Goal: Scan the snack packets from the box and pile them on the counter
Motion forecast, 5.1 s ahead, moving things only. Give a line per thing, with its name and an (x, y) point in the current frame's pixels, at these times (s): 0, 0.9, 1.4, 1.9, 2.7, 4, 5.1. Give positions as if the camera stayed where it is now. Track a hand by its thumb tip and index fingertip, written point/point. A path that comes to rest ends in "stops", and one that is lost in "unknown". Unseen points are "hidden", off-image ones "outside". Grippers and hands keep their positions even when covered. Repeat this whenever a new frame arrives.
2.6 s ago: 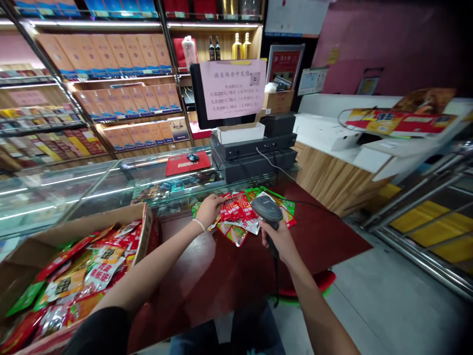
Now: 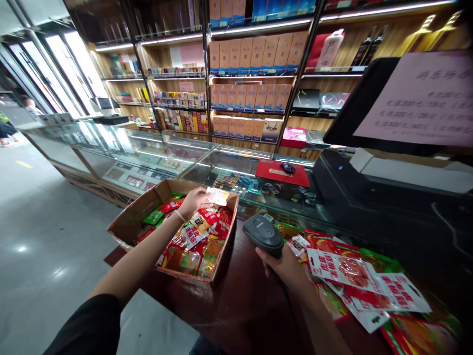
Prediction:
handheld barcode scanner: (263, 235) outside outside (307, 218) (242, 223) (377, 277) (420, 293)
small pale snack packet: (217, 196) (362, 260) (370, 269) (370, 269) (370, 269) hidden hidden
left hand: (215, 194)/(209, 195) (370, 258)/(361, 252) (352, 241)/(350, 232) (228, 216)/(227, 211) (200, 228)/(201, 228) (309, 244)/(297, 237) (332, 242)/(324, 232)
right hand: (256, 250)/(263, 253) outside outside (295, 233)/(296, 238) (234, 239)/(242, 239) (362, 286)/(362, 287) (398, 305)/(399, 316)

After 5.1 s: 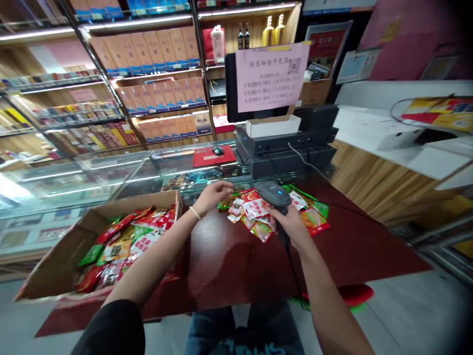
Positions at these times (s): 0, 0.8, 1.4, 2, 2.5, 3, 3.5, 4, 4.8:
handheld barcode scanner: (273, 195) (167, 216) (167, 219) (175, 214) (198, 207) (223, 205) (302, 204) (313, 205) (197, 203)
white packet with dark snack: (147, 242) (147, 242) (148, 244) (120, 229) (141, 203) (165, 197) (266, 201) (280, 204) (276, 203)
left hand: (234, 191)/(233, 187) (132, 237)/(134, 235) (150, 255)/(144, 239) (113, 219)/(122, 219) (127, 206)/(129, 207) (161, 201)/(158, 200) (255, 203)/(259, 196) (271, 212)/(275, 202) (145, 233)/(145, 224)
right hand: (266, 207)/(272, 213) (162, 232)/(173, 228) (161, 235)/(174, 230) (169, 230)/(181, 227) (193, 223)/(203, 210) (217, 219)/(224, 216) (292, 212)/(298, 219) (302, 213)/(307, 220) (190, 218)/(197, 219)

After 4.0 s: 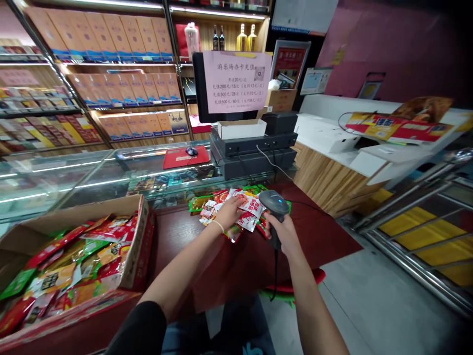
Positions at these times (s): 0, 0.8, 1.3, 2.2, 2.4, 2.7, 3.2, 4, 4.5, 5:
handheld barcode scanner: (273, 204) (159, 208) (135, 221) (140, 223) (141, 226) (146, 228) (202, 212) (269, 207) (202, 205) (113, 218)
small orange snack packet: hidden hidden hidden (82, 226) (105, 218) (120, 219) (170, 205) (234, 195) (242, 200) (242, 200)
long red snack packet: hidden hidden hidden hidden (59, 247) (59, 247) (59, 247) (59, 247) (59, 247) (74, 235)
left hand: (241, 212)/(244, 202) (94, 248)/(96, 237) (106, 261)/(112, 249) (77, 236)/(82, 232) (96, 233)/(99, 223) (105, 230)/(103, 223) (159, 210)/(157, 207) (229, 203)/(236, 200) (145, 218)/(153, 212) (34, 249)/(41, 241)
right hand: (264, 212)/(269, 218) (150, 226)/(159, 226) (124, 239)/(138, 237) (129, 242)/(146, 238) (133, 246)/(147, 234) (139, 248)/(152, 239) (193, 226)/(202, 224) (261, 215)/(265, 221) (193, 219)/(201, 225) (103, 237)/(119, 236)

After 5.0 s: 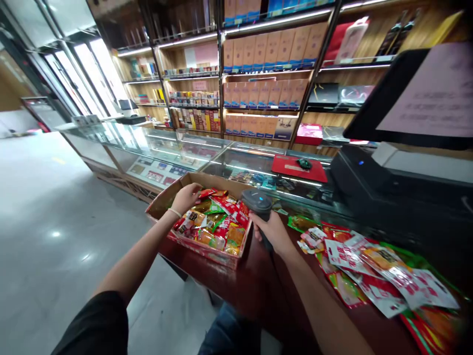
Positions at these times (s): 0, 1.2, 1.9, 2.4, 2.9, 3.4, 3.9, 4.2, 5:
handheld barcode scanner: (256, 202) (247, 196) (369, 258) outside outside (359, 249) (262, 210) (250, 209) (247, 207)
long red snack packet: (208, 193) (219, 191) (289, 223) (386, 310) (386, 311) (397, 320) stops
left hand: (200, 193)/(202, 189) (217, 195)/(215, 194) (287, 227)/(297, 221) (396, 326)/(396, 323) (384, 320)/(395, 310) (302, 238)/(306, 225) (211, 212)/(213, 207) (202, 214)/(204, 212) (208, 203)/(210, 199)
right hand: (248, 213)/(253, 218) (240, 209)/(247, 207) (355, 269)/(355, 273) outside outside (343, 260)/(347, 279) (254, 222)/(260, 229) (241, 222)/(249, 225) (239, 220)/(246, 224)

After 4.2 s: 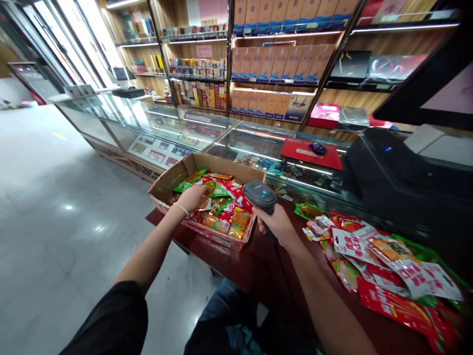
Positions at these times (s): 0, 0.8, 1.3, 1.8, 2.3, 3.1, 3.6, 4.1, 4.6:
handheld barcode scanner: (259, 195) (257, 193) (280, 200) (292, 212) (387, 257) outside outside (324, 217) (260, 196)
green-edged snack packet: (213, 188) (210, 181) (216, 172) (239, 172) (303, 197) (378, 290) (379, 294) stops
left hand: (206, 197)/(209, 195) (213, 186)/(215, 182) (214, 168)/(211, 168) (236, 169)/(230, 168) (305, 202)/(296, 196) (408, 337)/(414, 315) (387, 279)/(401, 278) (260, 204)/(265, 197) (216, 196)/(218, 194)
right hand: (250, 209)/(257, 211) (247, 206)/(254, 210) (269, 214)/(274, 218) (283, 228)/(287, 224) (369, 265)/(367, 272) outside outside (309, 230)/(309, 237) (251, 209)/(258, 215)

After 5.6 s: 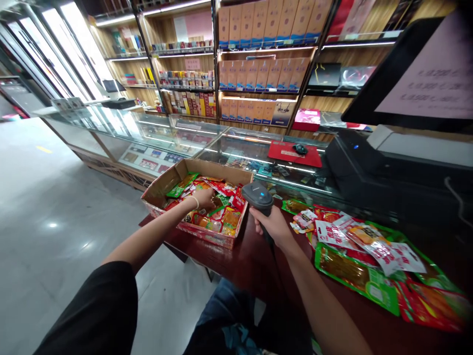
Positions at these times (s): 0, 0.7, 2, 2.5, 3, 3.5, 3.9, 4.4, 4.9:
handheld barcode scanner: (257, 196) (273, 197) (395, 257) outside outside (452, 270) (291, 205) (258, 197) (263, 199)
green-edged snack packet: (217, 204) (218, 177) (314, 199) (440, 303) stops
left hand: (214, 209)/(214, 198) (220, 176)/(216, 172) (331, 205)/(323, 197) (470, 303)/(464, 301) (464, 327)/(469, 318) (356, 232)/(359, 228) (230, 196)/(231, 194) (223, 212)/(226, 208) (227, 214)/(228, 210)
right hand: (249, 208)/(255, 213) (264, 209)/(267, 214) (378, 265)/(377, 274) outside outside (418, 273)/(414, 291) (280, 217)/(284, 228) (250, 209)/(254, 215) (255, 209)/(260, 216)

